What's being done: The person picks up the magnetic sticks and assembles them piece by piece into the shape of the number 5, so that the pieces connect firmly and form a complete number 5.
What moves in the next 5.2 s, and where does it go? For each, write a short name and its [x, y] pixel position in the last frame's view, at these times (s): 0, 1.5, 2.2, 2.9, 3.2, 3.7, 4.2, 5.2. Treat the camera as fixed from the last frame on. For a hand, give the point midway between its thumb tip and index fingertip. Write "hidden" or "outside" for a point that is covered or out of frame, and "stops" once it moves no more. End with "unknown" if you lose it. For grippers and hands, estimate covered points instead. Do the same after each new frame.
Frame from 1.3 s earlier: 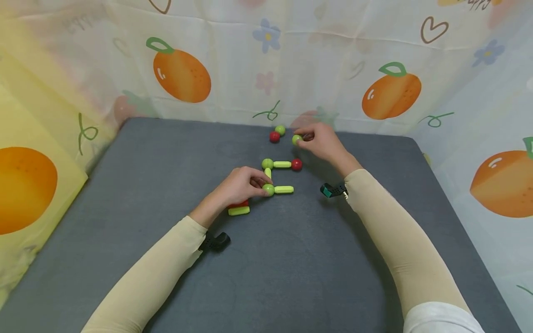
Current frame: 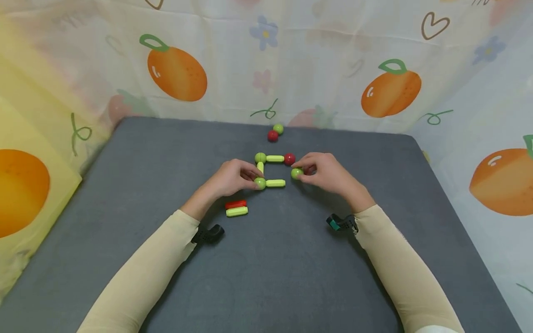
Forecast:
lime green magnetic stick: [236, 212] [236, 212] [236, 212] [239, 213] [245, 220] [256, 221] [278, 207] [292, 196]

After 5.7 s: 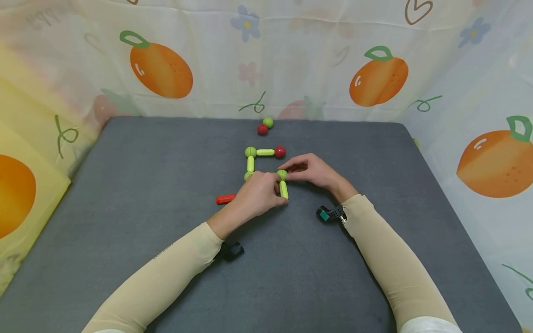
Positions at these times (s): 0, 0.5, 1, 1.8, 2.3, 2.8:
left hand: [279, 195] [279, 194] [281, 191] [250, 175] [251, 156] [265, 118]

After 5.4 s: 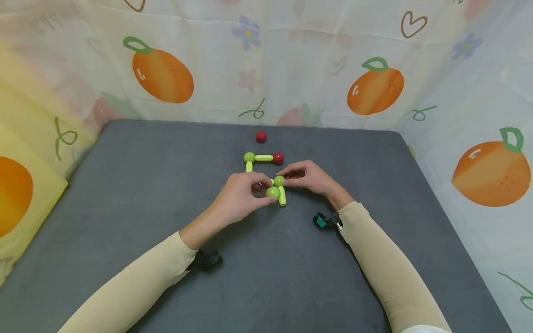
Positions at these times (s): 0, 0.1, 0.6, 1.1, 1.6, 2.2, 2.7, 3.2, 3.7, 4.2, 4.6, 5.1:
green magnetic ball: hidden [276, 199] [279, 213] stops
red magnetic stick: hidden [224, 204] [224, 204] [224, 204] [224, 204] [224, 204] [224, 204] [225, 204] [226, 204] [226, 203] [239, 205] [259, 211]

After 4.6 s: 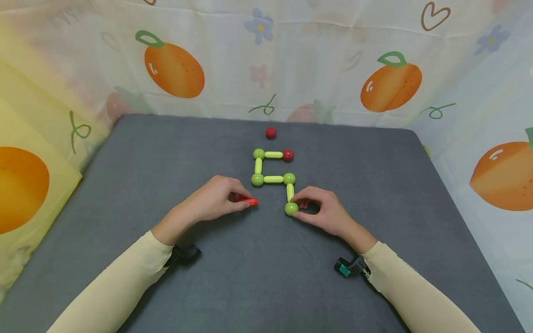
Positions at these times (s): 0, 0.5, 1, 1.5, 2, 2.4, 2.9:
red magnetic stick: [248, 203] [268, 209] [272, 209] stops
left hand: [247, 204] [266, 211] [270, 211] [272, 211] [273, 210] [265, 161] [267, 131]

